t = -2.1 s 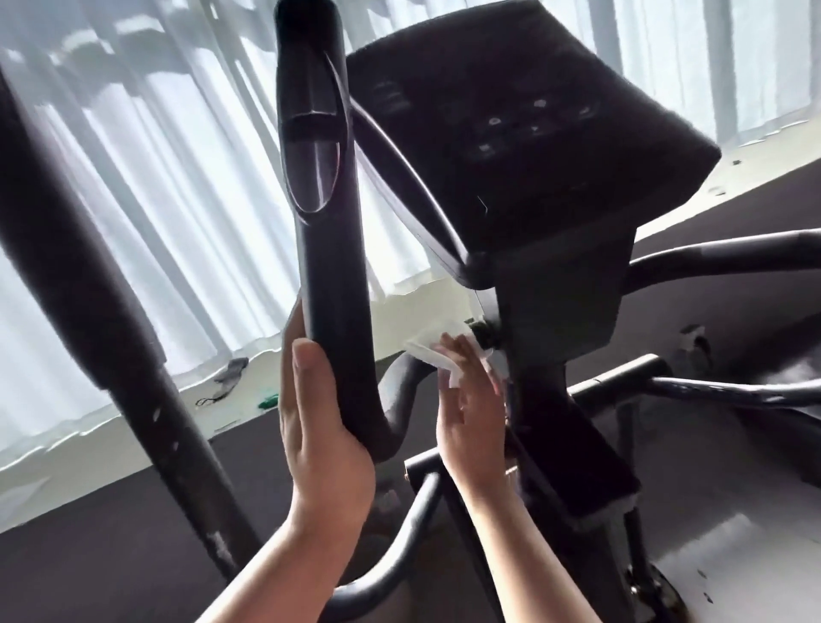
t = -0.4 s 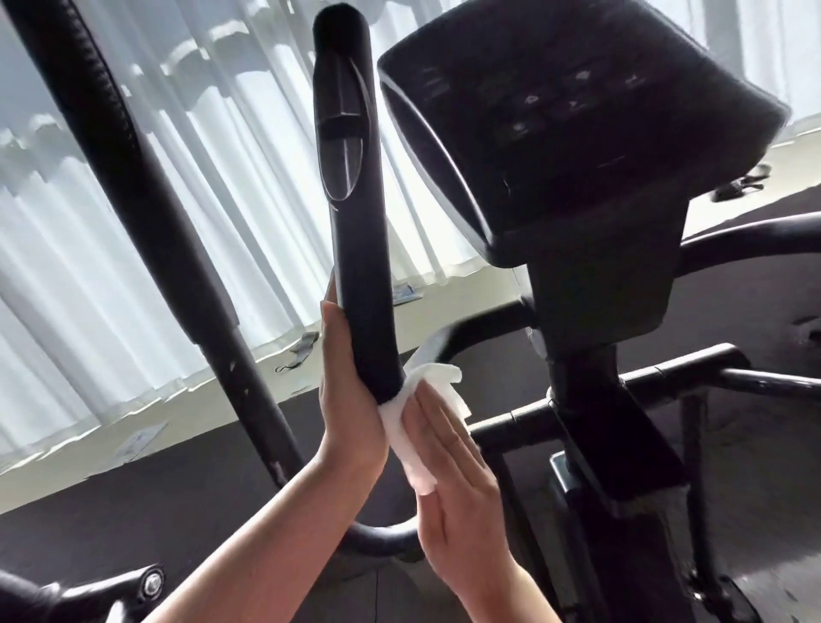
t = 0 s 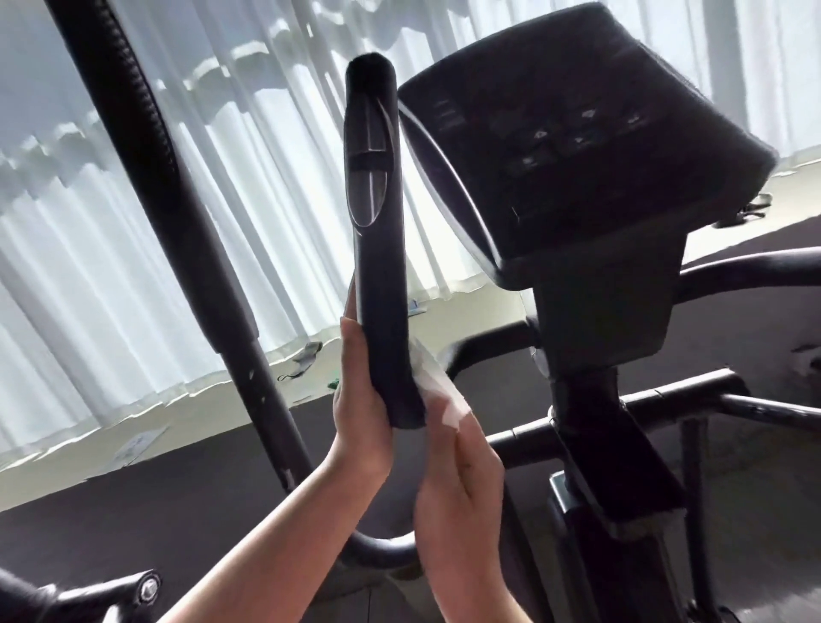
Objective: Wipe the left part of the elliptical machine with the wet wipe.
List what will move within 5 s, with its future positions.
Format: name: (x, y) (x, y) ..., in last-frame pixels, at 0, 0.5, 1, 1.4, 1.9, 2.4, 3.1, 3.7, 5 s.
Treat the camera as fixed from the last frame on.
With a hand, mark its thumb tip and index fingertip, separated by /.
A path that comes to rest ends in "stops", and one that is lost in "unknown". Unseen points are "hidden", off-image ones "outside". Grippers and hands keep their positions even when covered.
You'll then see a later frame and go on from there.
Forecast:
white wet wipe: (436, 382) (411, 106) (412, 409) (243, 262) (345, 223) (54, 157) (53, 74) (86, 188) outside
left hand: (358, 304)/(401, 298) (328, 250)/(323, 194) (322, 261)/(323, 204) (184, 352)/(182, 326) (166, 357)/(169, 345) (132, 334)/(104, 308) (72, 309)/(107, 270) (73, 301)/(107, 262) (4, 91)/(8, 59)
right hand: (441, 400)/(398, 393) (417, 137)/(397, 158) (423, 435)/(406, 377) (259, 315)/(230, 251) (334, 276)/(359, 256) (78, 207)/(91, 176) (72, 117)/(81, 91) (98, 228)/(92, 181) outside

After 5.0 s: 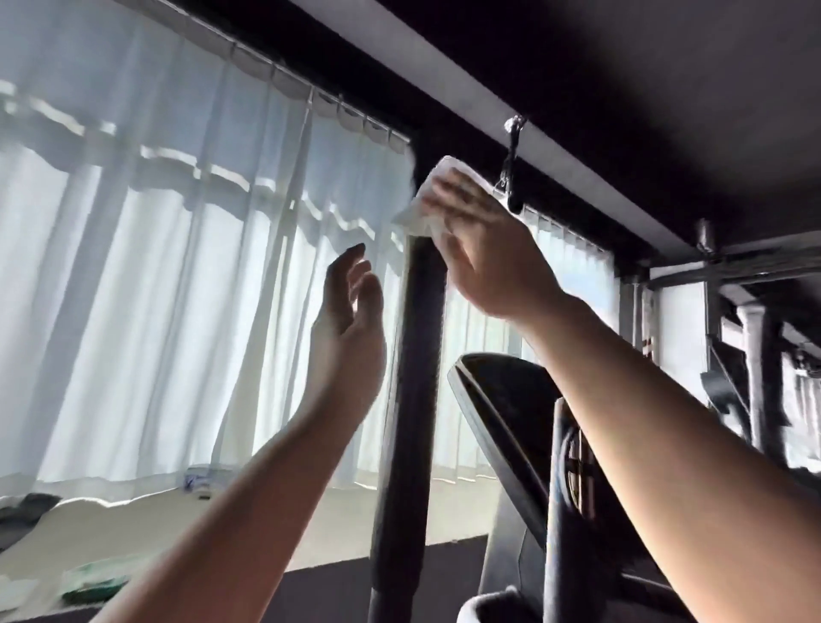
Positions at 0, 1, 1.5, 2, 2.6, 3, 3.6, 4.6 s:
white wet wipe: (443, 195) (452, 134) (504, 184) (477, 159) (450, 236) (479, 290) (432, 499) (453, 343)
left hand: (376, 269)/(370, 240) (400, 263)/(410, 226) (441, 253)/(434, 218) (450, 268)/(440, 222) (436, 260)/(442, 221) (431, 252)/(443, 226) (387, 409)/(384, 373) (320, 500)/(363, 478)
right hand: (435, 225)/(425, 211) (465, 144)/(436, 161) (514, 188)/(487, 217) (472, 178)/(467, 139) (453, 267)/(443, 226) (494, 294)/(465, 265) (448, 547)/(415, 486) (456, 368)/(439, 326)

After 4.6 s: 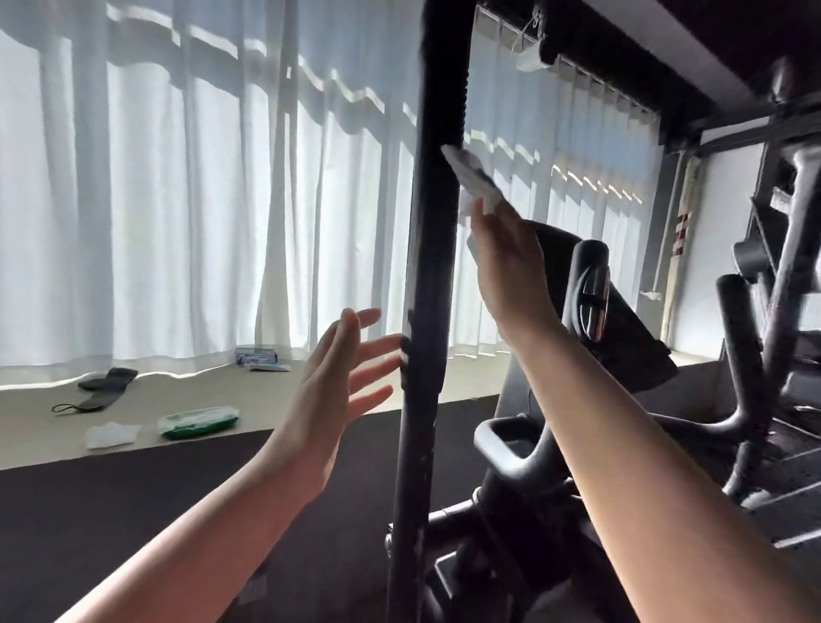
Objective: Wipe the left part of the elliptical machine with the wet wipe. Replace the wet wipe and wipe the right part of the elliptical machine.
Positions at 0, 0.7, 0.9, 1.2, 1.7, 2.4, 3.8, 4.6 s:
white wet wipe: (471, 180) (474, 298) (441, 343) (470, 592) outside outside (302, 522) (370, 493)
left hand: (352, 318)/(388, 310) (388, 365)/(392, 351) (375, 421)/(362, 378) outside/(380, 541) outside outside (311, 503)/(304, 513) (385, 474)/(371, 478)
right hand: (474, 205)/(456, 163) (477, 344)/(469, 306) (453, 387)/(435, 346) (499, 599)/(466, 564) outside outside (326, 517)/(319, 519) (389, 496)/(392, 489)

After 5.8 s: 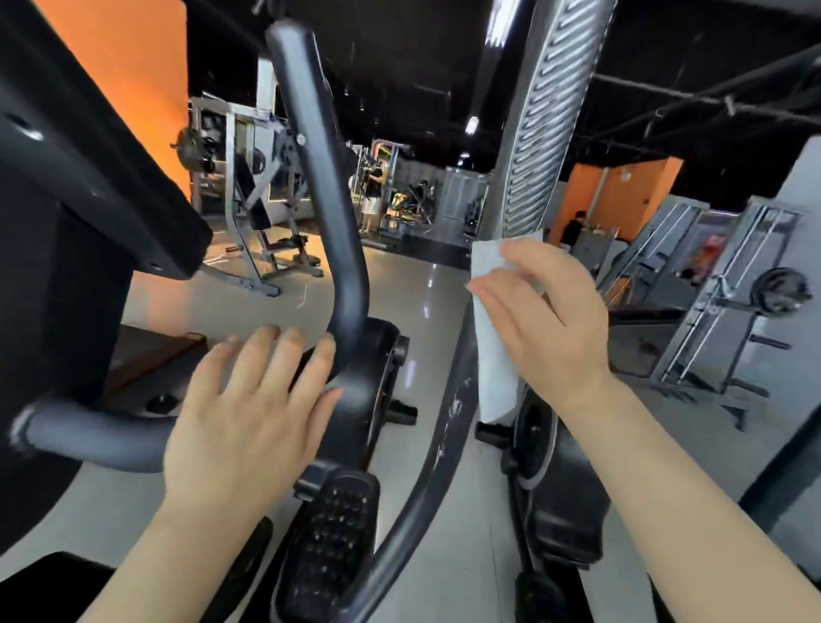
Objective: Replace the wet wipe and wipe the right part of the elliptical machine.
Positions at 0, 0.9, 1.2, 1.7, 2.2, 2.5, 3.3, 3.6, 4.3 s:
white wet wipe: (498, 324) (469, 405) (502, 351) (436, 485) (456, 436) (443, 463) outside outside outside
left hand: (320, 376)/(295, 336) (281, 409)/(281, 360) (280, 404)/(276, 361) (284, 400)/(278, 360) (293, 401)/(284, 363) (277, 413)/(282, 362) outside outside outside
right hand: (491, 266)/(487, 262) (451, 428)/(416, 393) (477, 350)/(457, 319) (413, 487)/(417, 444) (434, 427)/(437, 384) (434, 440)/(420, 404) outside outside (319, 608)/outside

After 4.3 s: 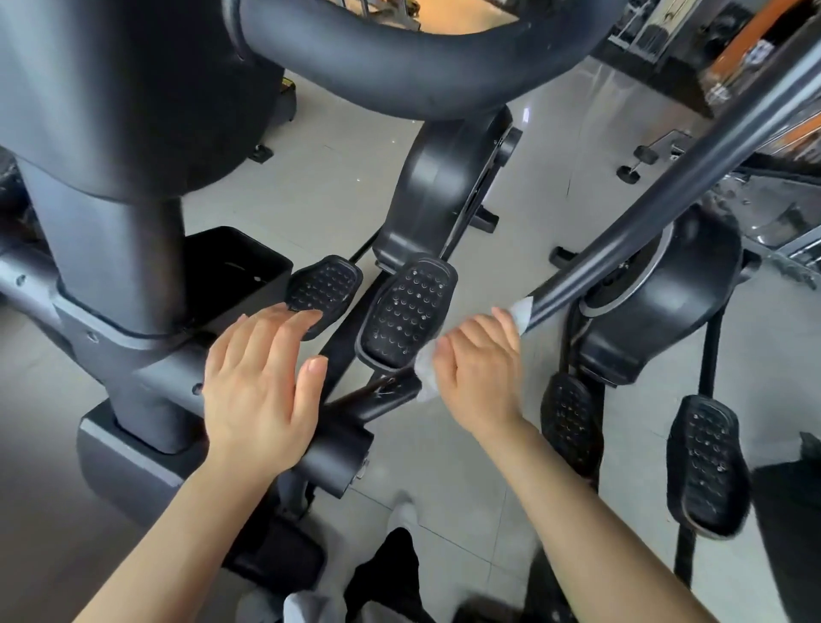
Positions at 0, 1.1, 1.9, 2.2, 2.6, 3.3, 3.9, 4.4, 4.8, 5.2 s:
white wet wipe: (472, 347) (391, 396) (419, 373) (401, 379) (500, 325) (597, 255) (654, 192) (602, 225) (607, 319) (570, 314)
left hand: (306, 340)/(303, 312) (298, 343)/(302, 320) (277, 346)/(293, 328) (276, 343)/(292, 325) (277, 342)/(293, 329) (293, 347)/(303, 334) (418, 309)/(418, 291) (546, 320)/(545, 305) (596, 342)/(608, 344) (568, 299)/(557, 308)
right hand: (459, 327)/(457, 348) (376, 388)/(365, 379) (410, 385)/(385, 368) (379, 391)/(359, 382) (459, 361)/(455, 340) (545, 308)/(541, 271) (625, 219)/(614, 212) (573, 254)/(568, 251) (625, 318)/(606, 332) (585, 290)/(569, 299)

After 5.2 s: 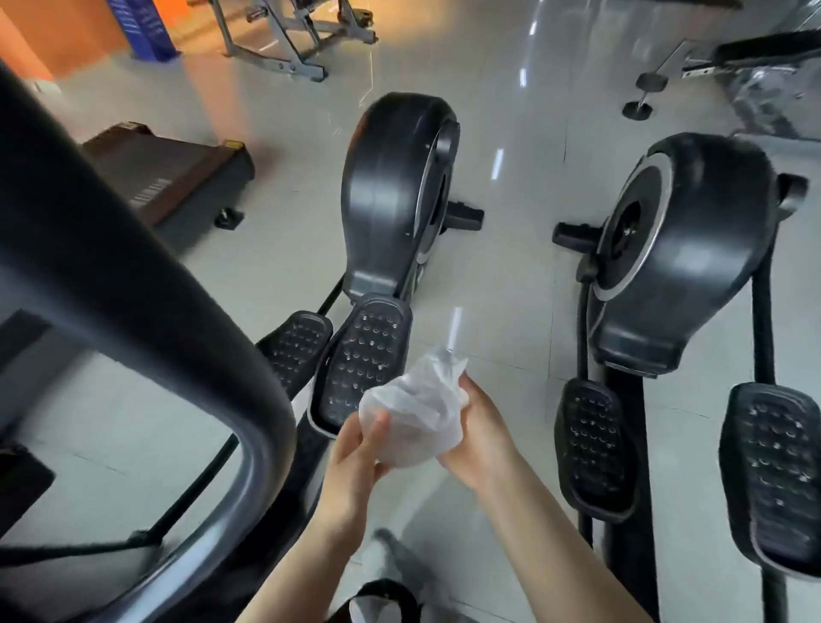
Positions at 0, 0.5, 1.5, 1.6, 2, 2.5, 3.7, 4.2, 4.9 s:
white wet wipe: (416, 411) (360, 318) (287, 296) (280, 305) (272, 306) (323, 296) (109, 5) (217, 71) (189, 336)
left hand: (387, 404)/(399, 404) (334, 325)/(346, 325) (282, 316)/(282, 345) (277, 320)/(259, 353) (268, 341)/(251, 354) (361, 312)/(332, 330) (204, 122)/outside outside (338, 398)/(332, 336)
right hand: (443, 364)/(419, 383) (348, 253)/(349, 273) (254, 269)/(253, 286) (239, 265)/(245, 296) (252, 293)/(245, 302) (281, 275)/(309, 323) unknown

